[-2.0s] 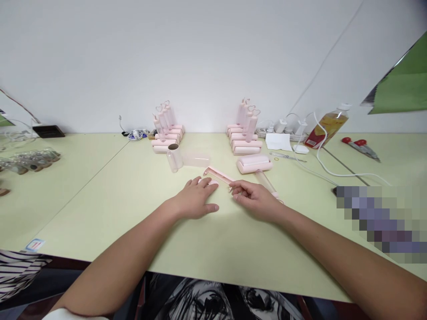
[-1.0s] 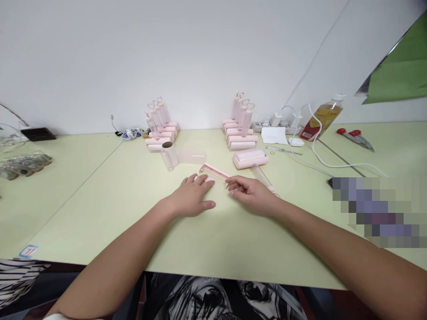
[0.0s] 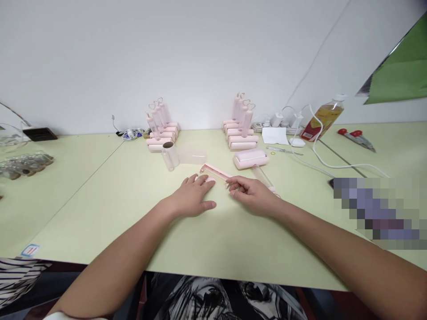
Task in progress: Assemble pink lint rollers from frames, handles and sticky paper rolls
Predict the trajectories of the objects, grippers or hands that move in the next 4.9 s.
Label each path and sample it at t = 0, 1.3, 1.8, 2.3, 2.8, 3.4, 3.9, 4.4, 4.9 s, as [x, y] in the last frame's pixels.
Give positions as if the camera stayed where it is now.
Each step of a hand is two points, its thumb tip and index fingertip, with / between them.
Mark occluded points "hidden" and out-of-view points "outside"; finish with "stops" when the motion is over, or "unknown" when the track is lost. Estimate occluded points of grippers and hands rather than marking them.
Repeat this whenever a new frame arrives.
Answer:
empty pink roller frame: [215, 172] [214, 171] [218, 168] [218, 168] [214, 170] [191, 156] [199, 166] stops
pink lint roller with clear handle: [252, 161] [252, 161] [251, 160] [237, 167] [236, 169] [235, 169] [235, 170] [234, 169] [224, 177]
left hand: [216, 205]/[215, 184] [216, 205]/[216, 184] [217, 203]/[216, 183] [215, 200]/[211, 179] [213, 190]/[215, 177] [201, 168]/[198, 170] [208, 173]/[204, 173] [205, 177]/[204, 173] [209, 172]/[210, 168]
right hand: [232, 191]/[225, 185] [232, 191]/[225, 183] [254, 168]/[252, 168] [243, 179]/[240, 177] [243, 179]/[241, 177] [244, 179]/[244, 176] [243, 178]/[244, 178] [243, 179]/[243, 177] [239, 188]/[235, 185]

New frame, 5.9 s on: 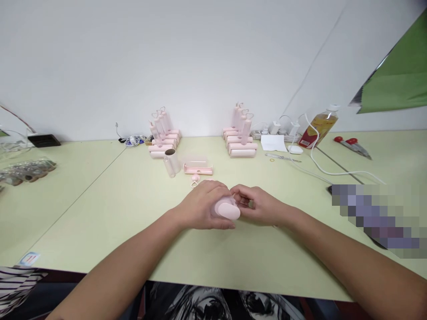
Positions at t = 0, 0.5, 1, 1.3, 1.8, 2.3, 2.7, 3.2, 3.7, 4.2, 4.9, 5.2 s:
pink lint roller with clear handle: [225, 206] [225, 202] [225, 200] [223, 200] [222, 198] [221, 196] stops
left hand: [233, 229]/[233, 198] [228, 217]/[230, 182] [226, 212]/[224, 189] [227, 211]/[225, 192] [225, 211]/[223, 191] [226, 208]/[223, 189] stops
right hand: [235, 211]/[229, 202] [237, 209]/[224, 194] [235, 210]/[223, 198] [235, 209]/[224, 198] [237, 209]/[224, 199] [236, 209]/[225, 200] [237, 209]/[226, 202] [238, 209]/[227, 202] [238, 209]/[229, 203] [237, 209]/[232, 205] stops

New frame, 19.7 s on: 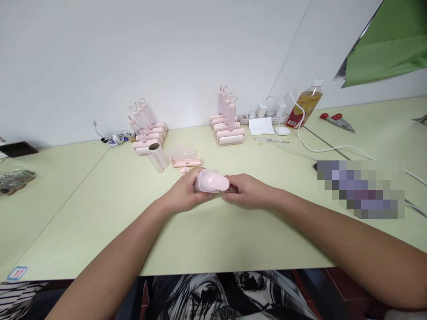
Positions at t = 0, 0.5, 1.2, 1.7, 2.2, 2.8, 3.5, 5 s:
pink lint roller with clear handle: [211, 181] [212, 182] [212, 182] [212, 182] [211, 181] [209, 178] [215, 194] [214, 190]
left hand: [216, 195]/[212, 178] [216, 196]/[212, 178] [216, 195]/[213, 178] [217, 195]/[213, 177] [216, 194]/[211, 178] [212, 190]/[210, 173] [218, 202]/[215, 187] [211, 185]/[208, 182]
right hand: [227, 196]/[226, 195] [227, 196]/[226, 195] [227, 196]/[227, 195] [227, 196]/[226, 195] [227, 196]/[226, 195] [225, 194]/[222, 190] [224, 186]/[218, 175] [224, 181]/[228, 179]

